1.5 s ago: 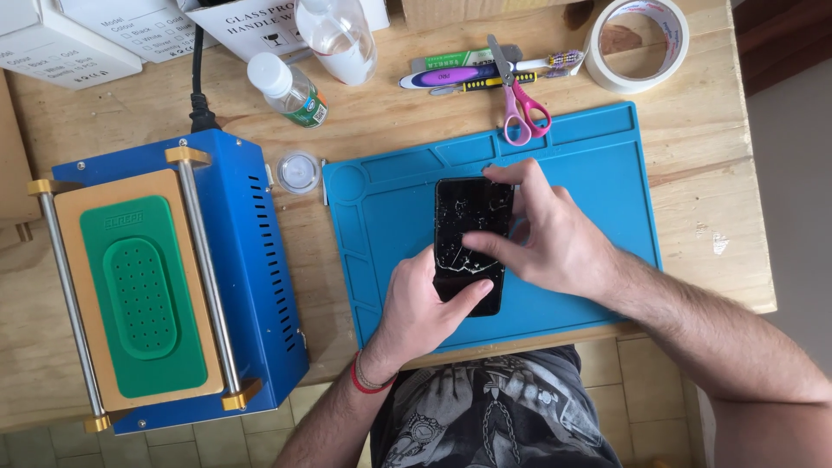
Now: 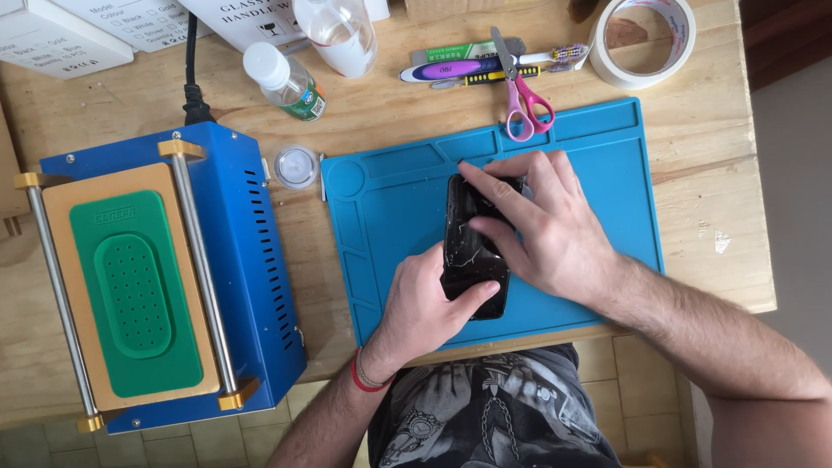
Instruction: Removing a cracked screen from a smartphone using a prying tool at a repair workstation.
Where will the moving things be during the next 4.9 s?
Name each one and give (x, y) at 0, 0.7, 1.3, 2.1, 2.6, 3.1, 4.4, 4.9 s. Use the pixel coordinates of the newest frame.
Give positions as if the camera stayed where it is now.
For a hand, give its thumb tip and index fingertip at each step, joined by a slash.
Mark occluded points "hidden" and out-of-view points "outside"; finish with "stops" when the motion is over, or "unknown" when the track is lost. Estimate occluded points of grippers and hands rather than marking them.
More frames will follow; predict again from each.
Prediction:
left hand: (497, 284)/(466, 271) (497, 285)/(465, 276) (496, 288)/(468, 271) (493, 290)/(475, 274) (492, 290)/(477, 274) (493, 294)/(491, 269) (492, 291)/(473, 276) (491, 289)/(467, 284)
right hand: (475, 216)/(468, 167) (480, 205)/(475, 161) (467, 217)/(470, 166) (459, 255)/(457, 177) (460, 232)/(458, 176) (451, 263)/(460, 186) (457, 253)/(454, 178) (463, 243)/(457, 171)

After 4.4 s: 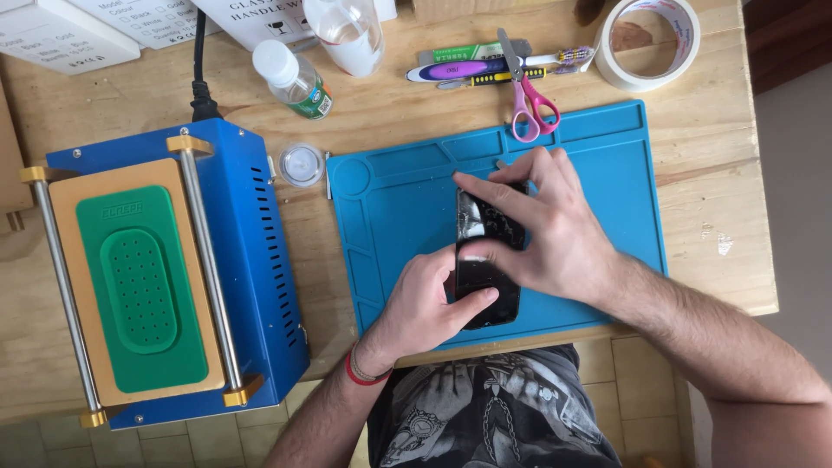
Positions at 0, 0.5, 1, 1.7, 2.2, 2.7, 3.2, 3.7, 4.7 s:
left hand: (497, 291)/(478, 275) (496, 289)/(472, 283) (495, 291)/(464, 286) (497, 299)/(445, 292) (495, 299)/(472, 284) (495, 300)/(464, 292) (495, 297)/(455, 291) (494, 300)/(464, 291) (497, 301)/(477, 285)
right hand: (463, 252)/(461, 177) (470, 242)/(464, 170) (479, 222)/(468, 179) (500, 200)/(477, 188) (474, 252)/(468, 188) (494, 229)/(472, 189) (494, 212)/(476, 188) (494, 246)/(483, 188) (466, 269)/(490, 191)

